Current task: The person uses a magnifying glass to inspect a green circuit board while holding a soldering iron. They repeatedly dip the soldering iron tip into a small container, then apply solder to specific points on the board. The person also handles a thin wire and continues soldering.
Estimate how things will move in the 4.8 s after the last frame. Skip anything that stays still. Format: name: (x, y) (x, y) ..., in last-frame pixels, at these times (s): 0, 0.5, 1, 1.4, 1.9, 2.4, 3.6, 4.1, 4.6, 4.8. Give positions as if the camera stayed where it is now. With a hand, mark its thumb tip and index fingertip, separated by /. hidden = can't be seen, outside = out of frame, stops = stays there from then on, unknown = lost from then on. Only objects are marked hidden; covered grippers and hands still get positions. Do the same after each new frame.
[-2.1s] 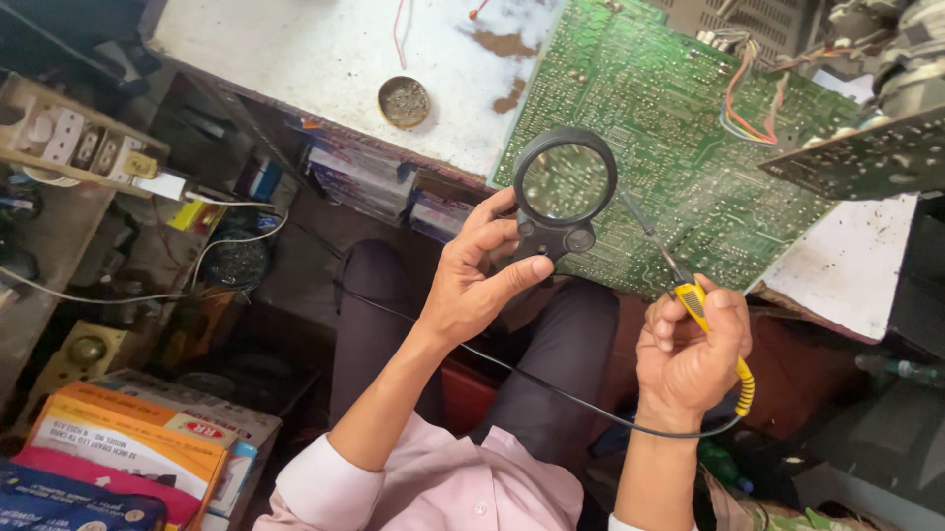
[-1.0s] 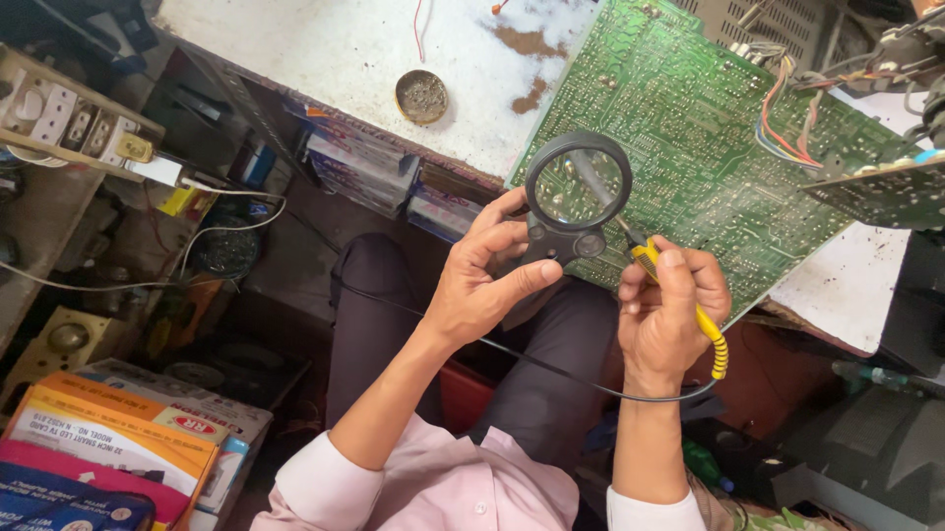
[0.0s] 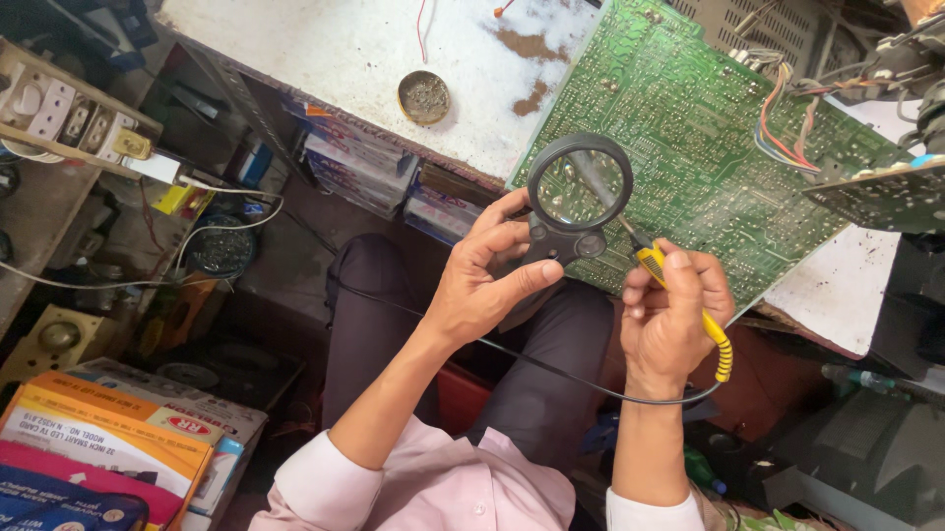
black magnifying glass: (570, 226) (570, 226) (570, 226) (569, 227) (570, 225) (571, 224) (569, 222) (569, 223) (417, 242) (381, 258)
yellow-handled soldering iron: (653, 260) (651, 256) (650, 262) (647, 258) (657, 252) (655, 250) (669, 240) (682, 252) (549, 184) (518, 166)
left hand: (553, 271)/(555, 238) (554, 271)/(556, 238) (553, 271)/(556, 238) (553, 271)/(556, 238) (553, 270)/(557, 237) (553, 269)/(557, 236) (550, 269)/(554, 234) (550, 267)/(556, 231) (424, 278)/(429, 254) (390, 289)/(396, 273)
right hand: (683, 255)/(668, 252) (679, 250)/(664, 247) (679, 257)/(665, 253) (676, 254)/(661, 248) (687, 246)/(672, 243) (684, 244)/(670, 241) (698, 229)/(682, 229) (715, 247)/(700, 243) (560, 184)/(561, 175) (521, 161)/(522, 155)

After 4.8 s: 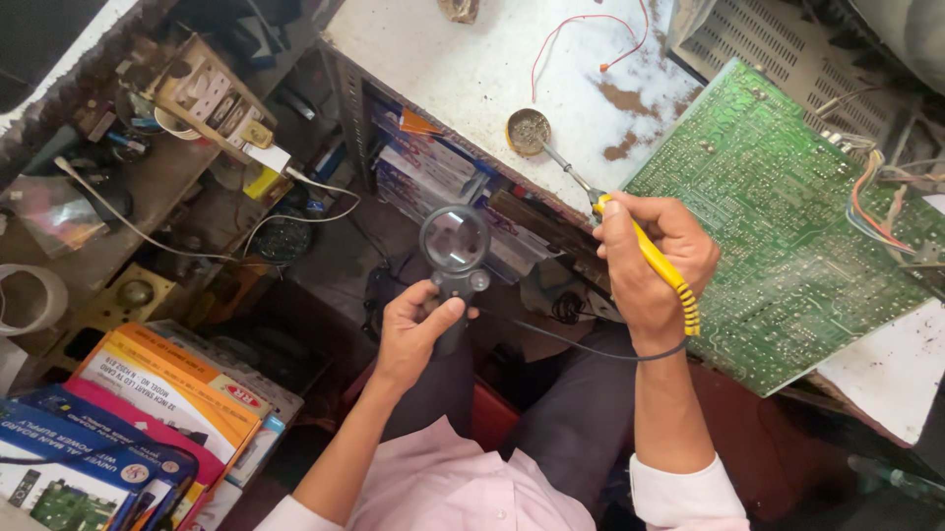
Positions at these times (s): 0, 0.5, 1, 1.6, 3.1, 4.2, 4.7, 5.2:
black magnifying glass: (455, 273) (443, 279) (444, 280) (445, 274) (652, 264) stops
yellow-handled soldering iron: (613, 211) (606, 208) (607, 207) (612, 190) (731, 324) (721, 305) stops
left hand: (459, 303)/(465, 289) (448, 306)/(454, 297) (448, 308)/(454, 297) (449, 300)/(456, 290) (632, 304)/(637, 272) stops
right hand: (617, 206)/(617, 202) (610, 197)/(608, 200) (612, 195)/(611, 201) (620, 180)/(617, 187) (761, 330)/(748, 320) (746, 308)/(734, 303) (757, 315)/(745, 307) (752, 306)/(738, 301)

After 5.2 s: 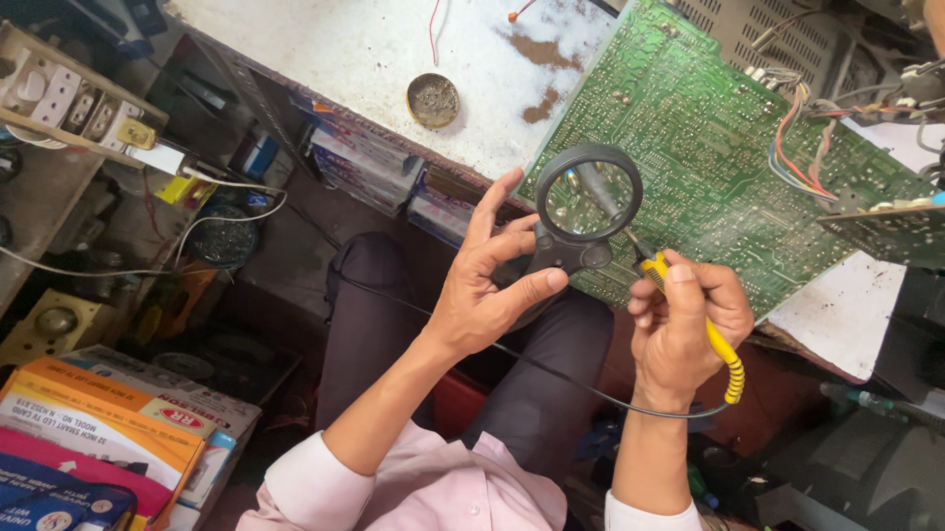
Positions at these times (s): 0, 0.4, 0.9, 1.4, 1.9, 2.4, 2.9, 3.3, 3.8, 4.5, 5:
yellow-handled soldering iron: (657, 270) (663, 270) (656, 271) (661, 271) (662, 280) (638, 290) stops
right hand: (684, 268)/(672, 263) (694, 271)/(681, 266) (683, 269)/(673, 264) (692, 271)/(679, 266) (693, 281)/(680, 275) (660, 292)/(651, 284) (652, 298)/(644, 289) (660, 301)/(649, 293) stops

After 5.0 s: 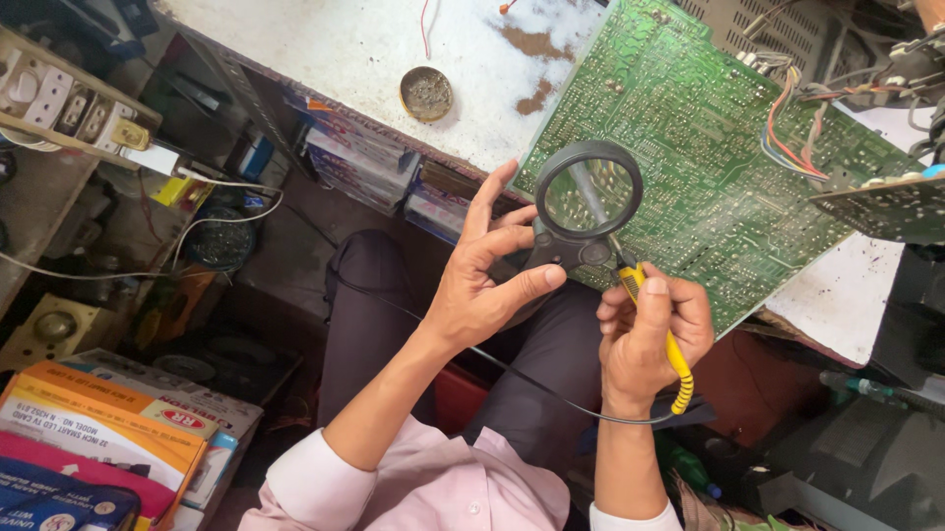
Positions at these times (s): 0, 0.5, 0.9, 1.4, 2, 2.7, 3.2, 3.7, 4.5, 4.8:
yellow-handled soldering iron: (632, 280) (636, 281) (636, 282) (635, 281) (635, 278) (647, 294) (643, 299) (625, 294) (619, 291) (613, 292)
right hand: (658, 281)/(646, 276) (663, 282)/(651, 279) (661, 282)/(650, 279) (660, 281)/(649, 276) (659, 283)/(651, 273) (674, 298)/(662, 289) (670, 302)/(658, 293) (644, 298)/(640, 288) (633, 296)/(634, 286) (619, 299)/(628, 287)

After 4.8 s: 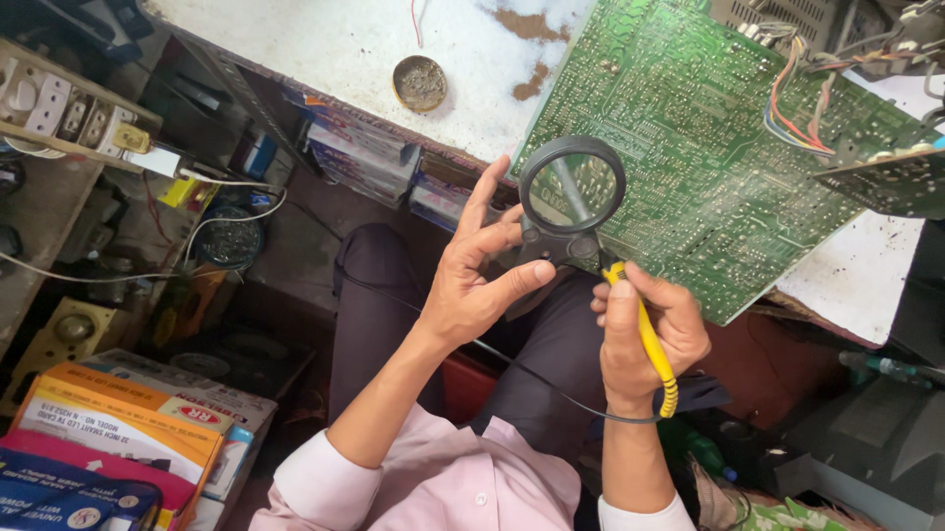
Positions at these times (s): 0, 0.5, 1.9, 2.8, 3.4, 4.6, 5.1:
black magnifying glass: (563, 230) (562, 227) (575, 210) (579, 212) (452, 242) hidden hidden
yellow-handled soldering iron: (617, 277) (628, 284) (669, 288) (731, 324) (809, 384) outside outside
left hand: (548, 272)/(550, 235) (546, 272)/(549, 230) (557, 257)/(558, 218) (566, 259)/(565, 226) (454, 276)/(458, 256) unknown
right hand: (623, 284)/(632, 272) (644, 291)/(645, 281) (693, 299)/(688, 283) (764, 337)/(747, 325) (840, 394)/(827, 372) outside outside

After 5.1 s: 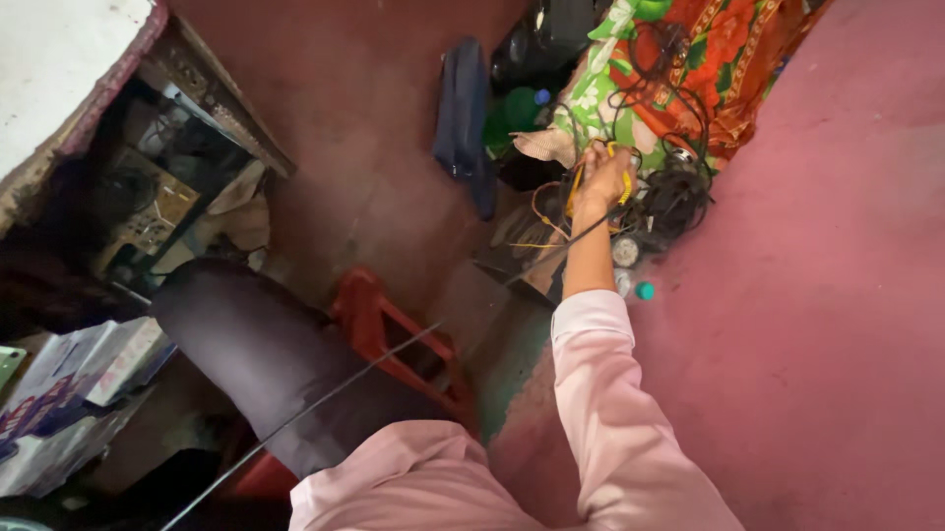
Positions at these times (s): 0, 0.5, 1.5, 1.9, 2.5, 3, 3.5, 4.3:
black magnifying glass: hidden (40, 527) outside outside outside outside outside outside
yellow-handled soldering iron: (614, 155) (575, 168) (167, 471) outside outside outside outside outside
right hand: (632, 122)/(617, 124) (578, 123)/(587, 108) outside outside outside outside outside outside

